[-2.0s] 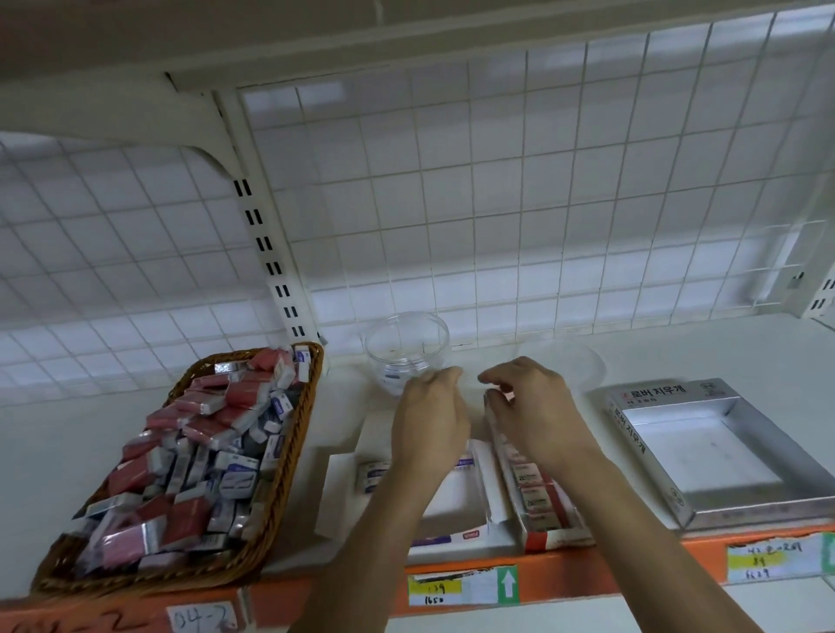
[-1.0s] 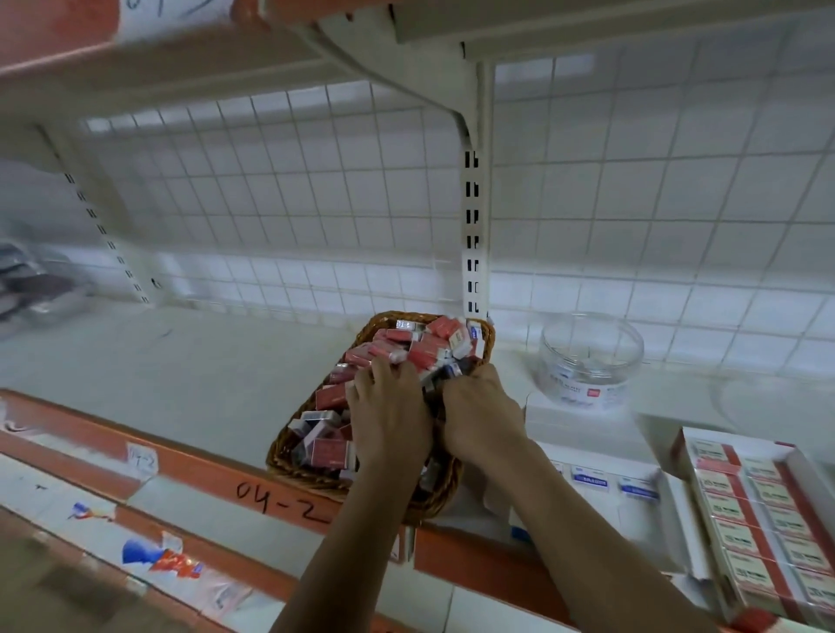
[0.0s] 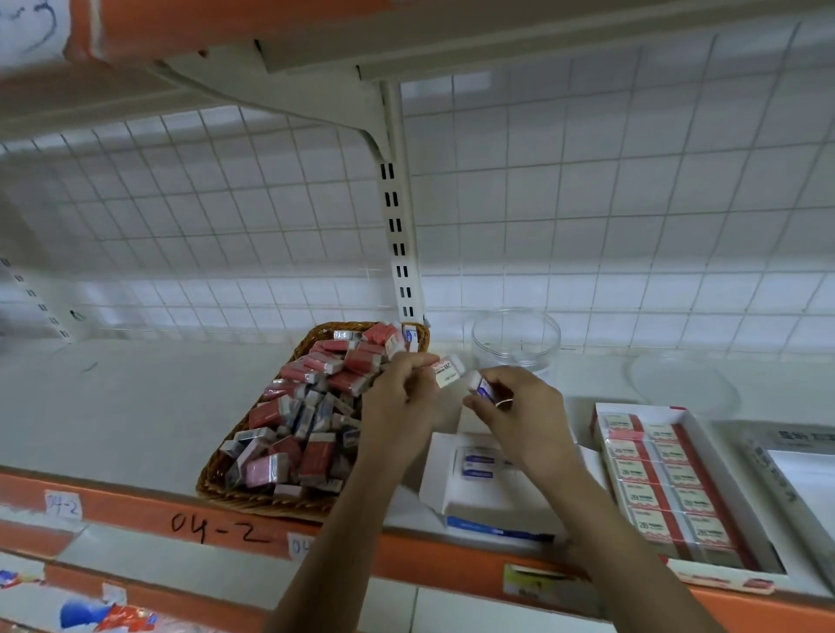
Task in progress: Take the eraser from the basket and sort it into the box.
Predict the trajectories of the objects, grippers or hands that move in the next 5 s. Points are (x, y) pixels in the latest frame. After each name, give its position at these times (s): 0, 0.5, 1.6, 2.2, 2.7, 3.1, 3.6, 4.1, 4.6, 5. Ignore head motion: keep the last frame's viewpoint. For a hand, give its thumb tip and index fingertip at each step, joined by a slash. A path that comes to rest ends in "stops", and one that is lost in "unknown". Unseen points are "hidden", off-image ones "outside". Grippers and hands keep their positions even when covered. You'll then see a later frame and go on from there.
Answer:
red and white eraser: (447, 372) (492, 404) (498, 400) (611, 384) (681, 419) (667, 423) stops
blue and white eraser: (481, 386) (524, 441) (515, 471) hidden hidden hidden hidden hidden hidden hidden
left hand: (429, 368)/(437, 352) (486, 404)/(498, 386) (493, 411)/(497, 380) (592, 415)/(607, 387) (628, 428)/(631, 399) (624, 430)/(627, 411) (596, 400)/(603, 379) (465, 379)/(471, 351) (353, 398)/(347, 365) (353, 386)/(352, 366)
right hand: (465, 395)/(476, 397) (540, 440)/(521, 434) (525, 446)/(510, 432) (607, 382)/(597, 377) (699, 425)/(668, 399) (689, 422)/(662, 408) (650, 425)/(631, 404) (479, 397)/(469, 369) (393, 373)/(390, 368) (404, 369)/(397, 362)

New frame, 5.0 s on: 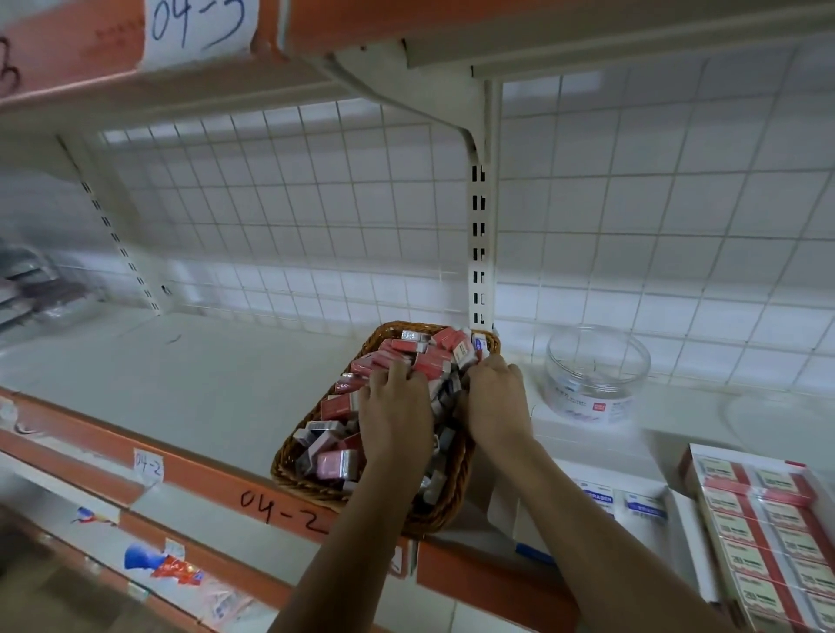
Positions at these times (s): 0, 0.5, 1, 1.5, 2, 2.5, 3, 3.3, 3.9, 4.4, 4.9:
red and white eraser: hidden (427, 375) (439, 376) (537, 387) (584, 434) (579, 437) (639, 444) (726, 463) (721, 483) (729, 494) (733, 493)
blue and white eraser: hidden hidden (470, 381) (581, 399) (648, 508) (633, 513) (647, 525) stops
left hand: (421, 390)/(421, 370) (416, 373)/(418, 337) (440, 376)/(441, 340) (548, 392)/(554, 356) (609, 440)/(596, 408) (612, 443)/(587, 410) (622, 419)/(624, 421) (683, 442)/(692, 456) (698, 474)/(713, 452) (701, 466)/(713, 442) (553, 423)/(576, 408)
right hand: (475, 379)/(466, 370) (448, 386)/(461, 370) (481, 385)/(466, 367) (575, 410)/(571, 397) (651, 497)/(629, 481) (648, 494)/(632, 480) (664, 477)/(668, 441) (724, 473)/(716, 445) (752, 501)/(716, 487) (752, 509)/(721, 482) (570, 438)/(558, 406)

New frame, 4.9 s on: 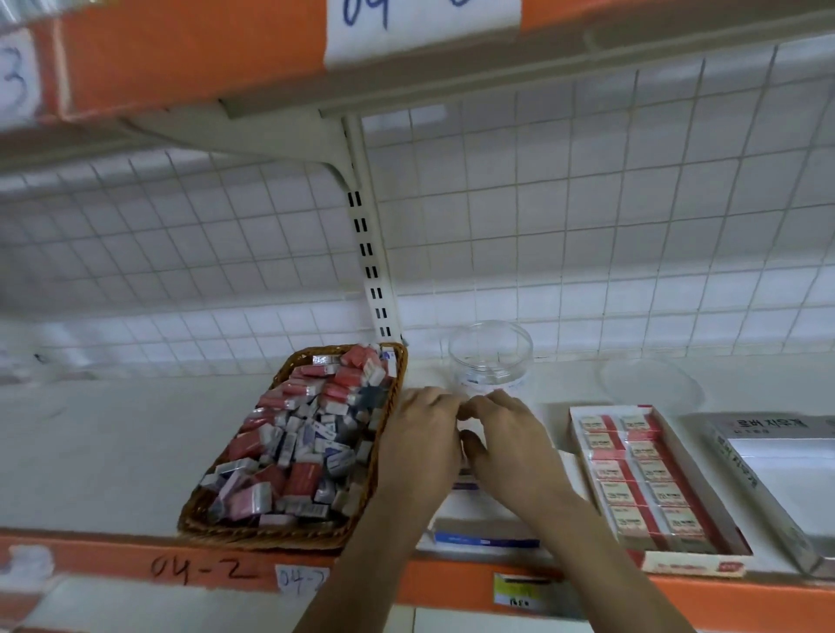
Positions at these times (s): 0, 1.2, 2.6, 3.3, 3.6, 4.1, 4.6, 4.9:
red and white eraser: hidden hidden (473, 397) (609, 439) (611, 453) (611, 463) stops
red and white eraser: hidden hidden (508, 396) (667, 426) (650, 442) stops
left hand: (449, 413)/(468, 396) (334, 403)/(326, 385) (462, 393)/(480, 378) (608, 430)/(614, 414) (620, 443)/(620, 427) (628, 464)/(621, 434) (620, 458)/(612, 438) (591, 418)/(592, 420)
right hand: (464, 424)/(452, 398) (333, 418)/(325, 377) (507, 404)/(492, 366) (670, 443)/(647, 414) (673, 450)/(642, 412) (666, 442)/(638, 411) (660, 443)/(642, 435) (640, 439)/(614, 413)

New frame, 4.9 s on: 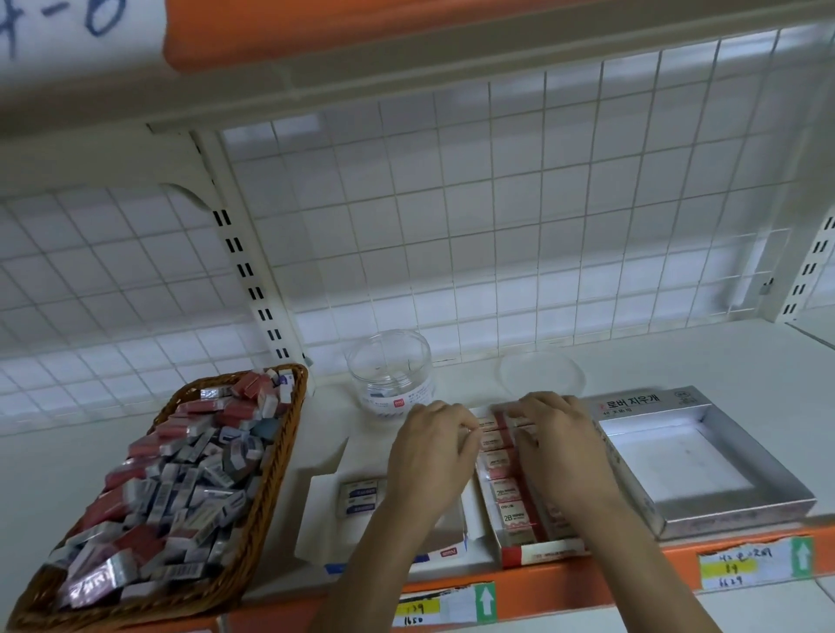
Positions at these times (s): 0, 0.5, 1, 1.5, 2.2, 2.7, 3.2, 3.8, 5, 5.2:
blue and white eraser: hidden hidden hidden hidden hidden (244, 421) (358, 446) (359, 514) (360, 522) (360, 524)
blue and white eraser: hidden hidden hidden hidden (235, 435) (294, 417) (387, 433) (404, 493) (395, 513) (392, 515)
left hand: (478, 421)/(481, 422) (351, 423)/(361, 412) (232, 454)/(230, 437) (227, 456)/(224, 450) (204, 444)/(211, 429) (237, 424)/(242, 399) (358, 444)/(360, 427) (356, 499)/(351, 494) (357, 509)/(355, 518) (356, 509)/(356, 517)
right hand: (524, 434)/(501, 412) (365, 445)/(348, 419) (228, 462)/(216, 425) (233, 441)/(226, 433) (248, 430)/(242, 415) (300, 430)/(284, 415) (381, 437)/(374, 436) (400, 487)/(391, 472) (380, 504)/(368, 469) (377, 505)/(367, 481)

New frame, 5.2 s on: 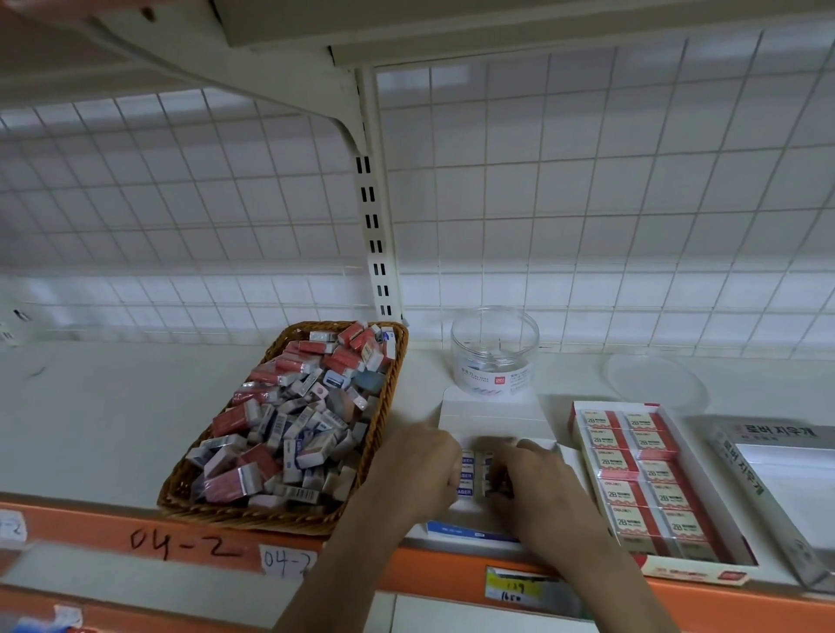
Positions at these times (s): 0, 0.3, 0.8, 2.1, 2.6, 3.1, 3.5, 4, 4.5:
blue and white eraser: hidden hidden hidden (424, 399) (487, 417) (546, 470) (544, 489) (544, 493) (550, 488)
light blue eraser with barcode: hidden hidden hidden hidden (420, 370) (496, 434) (497, 438) (502, 441) (503, 429)
left hand: (456, 475)/(454, 482) (448, 419)/(456, 417) (351, 402)/(346, 385) (348, 391)/(353, 400) (416, 375)/(425, 358) (502, 440)/(503, 411) (501, 452)/(500, 417) (503, 452)/(504, 417) (505, 435)/(508, 412)
right hand: (480, 476)/(470, 451) (447, 452)/(445, 442) (354, 394)/(346, 373) (429, 409)/(421, 393) (488, 421)/(486, 407) (557, 475)/(539, 463) (552, 471)/(533, 450) (534, 470)/(521, 454) (538, 479)/(525, 456)

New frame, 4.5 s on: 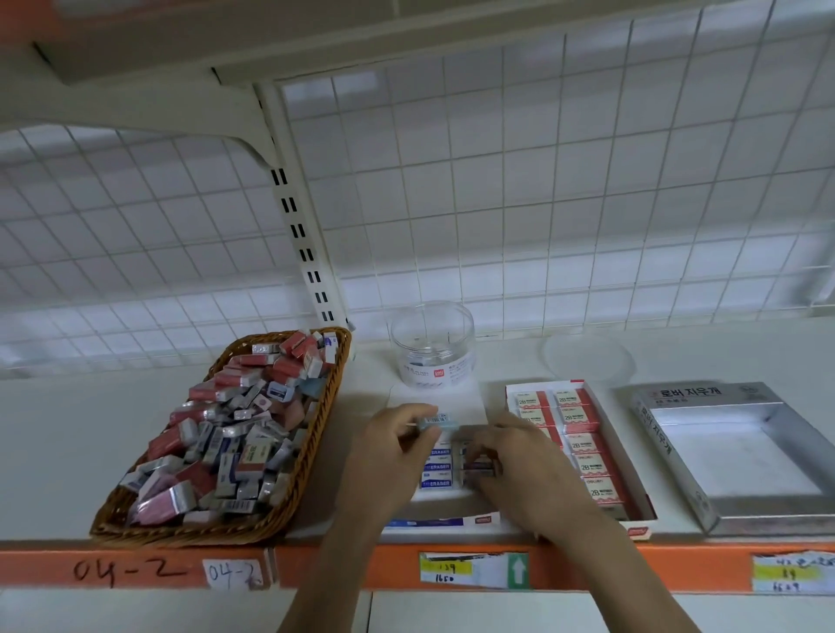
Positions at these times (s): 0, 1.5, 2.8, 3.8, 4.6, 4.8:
light blue eraser with barcode: (434, 420) (712, 420) (677, 426) (674, 431) hidden hidden
left hand: (436, 426)/(439, 403) (685, 402)/(697, 411) (696, 433)/(666, 407) (651, 403)/(647, 388) (324, 415)/(317, 392) (271, 439)/(254, 422)
right hand: (466, 464)/(454, 443) (714, 435)/(698, 400) (700, 427)/(677, 414) (692, 415)/(668, 408) (332, 430)/(320, 418) (279, 430)/(265, 417)

